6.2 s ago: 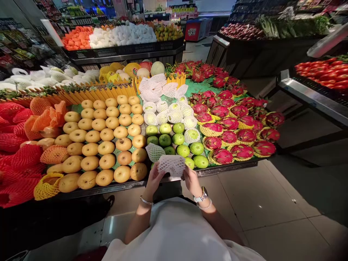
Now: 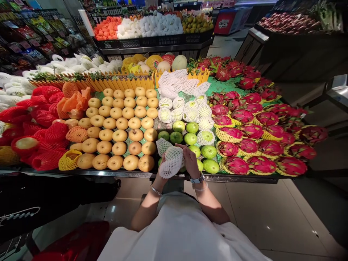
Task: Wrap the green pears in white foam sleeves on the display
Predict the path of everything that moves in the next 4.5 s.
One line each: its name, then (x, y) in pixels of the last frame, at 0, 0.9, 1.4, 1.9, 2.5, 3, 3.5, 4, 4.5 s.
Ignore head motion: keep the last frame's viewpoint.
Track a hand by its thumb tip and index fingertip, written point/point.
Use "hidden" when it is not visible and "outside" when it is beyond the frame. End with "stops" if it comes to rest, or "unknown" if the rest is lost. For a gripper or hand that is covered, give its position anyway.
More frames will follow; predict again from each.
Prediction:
white foam sleeve: (171, 162) (169, 157) (170, 150) (175, 148) (183, 146) (159, 146) (154, 134) (165, 124) (163, 122)
green pear: (173, 156) (169, 159) (169, 151) (174, 148) (183, 146) (158, 146) (154, 134) (166, 124) (164, 122)
right hand: (183, 146)/(175, 144) (172, 153)/(173, 154) (168, 163)/(172, 148) (173, 157)/(176, 150) (183, 153)/(188, 144) (173, 152)/(168, 142) (167, 155)/(163, 151) (180, 154)/(175, 154) (187, 149)/(182, 149)

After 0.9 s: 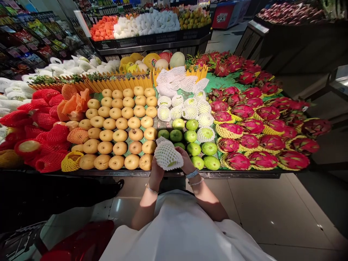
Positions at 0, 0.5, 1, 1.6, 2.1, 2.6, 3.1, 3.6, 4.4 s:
white foam sleeve: (169, 156) (170, 149) (175, 147) (183, 144) (158, 145) (153, 134) (164, 123) stops
green pear: (169, 157) (169, 149) (174, 147) (182, 144) (157, 145) (153, 134) (165, 123) (162, 122) (162, 122)
white foam sleeve: hidden hidden hidden hidden hidden hidden hidden (164, 75) (171, 147)
right hand: (172, 152)/(173, 152) (168, 161)/(172, 146) (173, 155)/(176, 148) (183, 151)/(188, 142) (173, 150)/(167, 141) (167, 153)/(163, 150) (180, 152)/(175, 152) (187, 148)/(182, 147) (171, 152)/(175, 147)

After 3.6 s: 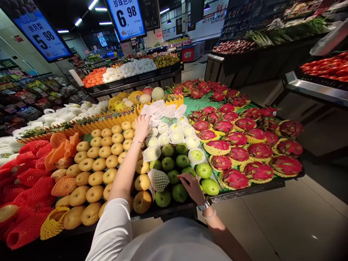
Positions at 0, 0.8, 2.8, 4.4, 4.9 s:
white foam sleeve: (147, 112) (164, 181) (205, 200) (185, 197) (182, 199)
green pear: (167, 150) (167, 150) (167, 150) (167, 188) (167, 190)
left hand: (151, 129)/(151, 118) (168, 184)/(168, 183) (181, 195)/(185, 195) (173, 195)/(169, 181) (166, 193)/(166, 183)
right hand: (181, 177)/(176, 178) (164, 189)/(168, 181) (188, 192)/(189, 177) unknown

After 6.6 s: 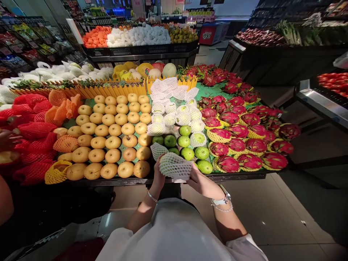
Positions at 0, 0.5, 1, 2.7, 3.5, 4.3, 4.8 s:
white foam sleeve: (176, 167) (175, 167) (179, 142) (164, 154) (169, 155) (179, 149) (177, 152)
green pear: (169, 165) (173, 168) (179, 147) (164, 153) (170, 157) (179, 149) (176, 153)
right hand: (185, 178)/(185, 182) (179, 163)/(176, 167) (177, 156)/(184, 142) (175, 163)/(173, 151) (180, 150)/(180, 144) (183, 153)/(183, 146) (183, 153)/(180, 147)

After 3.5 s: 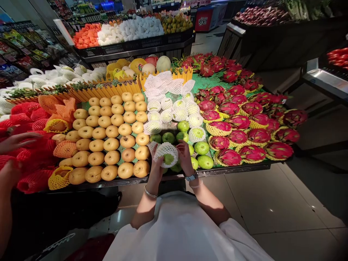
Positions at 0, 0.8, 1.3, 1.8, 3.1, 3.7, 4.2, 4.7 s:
white foam sleeve: (166, 154) (177, 147) (175, 151) (170, 146) (169, 125) stops
green pear: (167, 157) (176, 147) (174, 151) (169, 146) (168, 125) stops
white foam sleeve: hidden hidden hidden hidden (154, 90) (165, 128) (173, 151) (175, 166)
left hand: (161, 156)/(157, 145) (173, 154)/(168, 144) (174, 164)/(167, 144) (163, 151)/(162, 138) (164, 152)/(166, 149) (161, 141)/(156, 131) (163, 153)/(164, 151) (161, 164)/(162, 162)
right hand: (177, 148)/(178, 142) (180, 151)/(181, 144) (180, 151)/(178, 145) (169, 150)/(172, 135) (148, 94)/(151, 95) (181, 135)/(176, 136) (186, 157)/(186, 148) (179, 167)/(180, 165)

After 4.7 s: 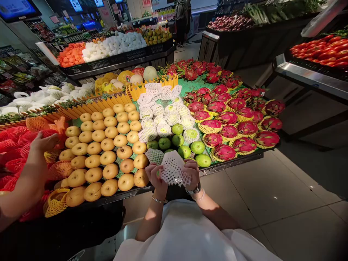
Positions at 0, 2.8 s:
white foam sleeve: (175, 169) (147, 181)
left hand: (161, 170)/(162, 167) (152, 181)/(153, 175)
right hand: (179, 169)/(180, 168) (172, 132)/(178, 125)

